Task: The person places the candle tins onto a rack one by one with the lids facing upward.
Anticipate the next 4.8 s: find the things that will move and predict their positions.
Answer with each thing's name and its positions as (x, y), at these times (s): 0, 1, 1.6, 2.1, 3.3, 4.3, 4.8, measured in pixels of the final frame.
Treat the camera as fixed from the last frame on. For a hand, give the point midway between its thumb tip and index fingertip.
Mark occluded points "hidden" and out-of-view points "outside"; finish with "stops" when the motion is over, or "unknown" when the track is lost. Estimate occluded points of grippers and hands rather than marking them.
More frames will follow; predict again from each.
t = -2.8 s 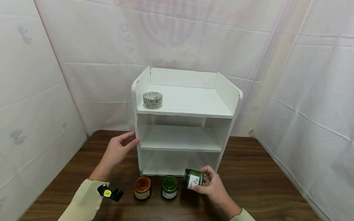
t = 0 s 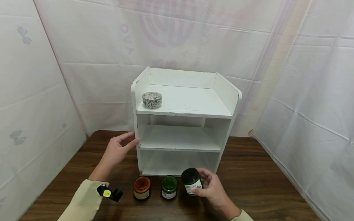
green candle jar with black lid: (192, 180) (193, 179) (194, 177) (193, 175) (192, 164) (193, 156) (194, 150)
right hand: (187, 181) (188, 178) (188, 177) (188, 174) (187, 164) (188, 155) (189, 150)

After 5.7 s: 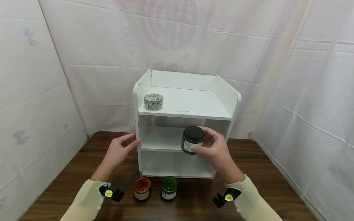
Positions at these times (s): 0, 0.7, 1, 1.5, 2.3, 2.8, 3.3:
green candle jar with black lid: (192, 140) (190, 134) (189, 130) (187, 124) (182, 112) (180, 107) (178, 103)
right hand: (188, 139) (185, 133) (184, 129) (182, 122) (177, 111) (174, 105) (173, 101)

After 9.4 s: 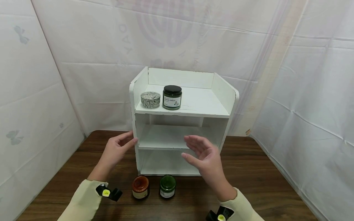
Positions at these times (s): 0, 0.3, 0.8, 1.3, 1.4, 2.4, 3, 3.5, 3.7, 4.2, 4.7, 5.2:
right hand: (181, 148) (179, 154) (175, 163) (172, 168) (171, 168) (168, 176) (164, 182) stops

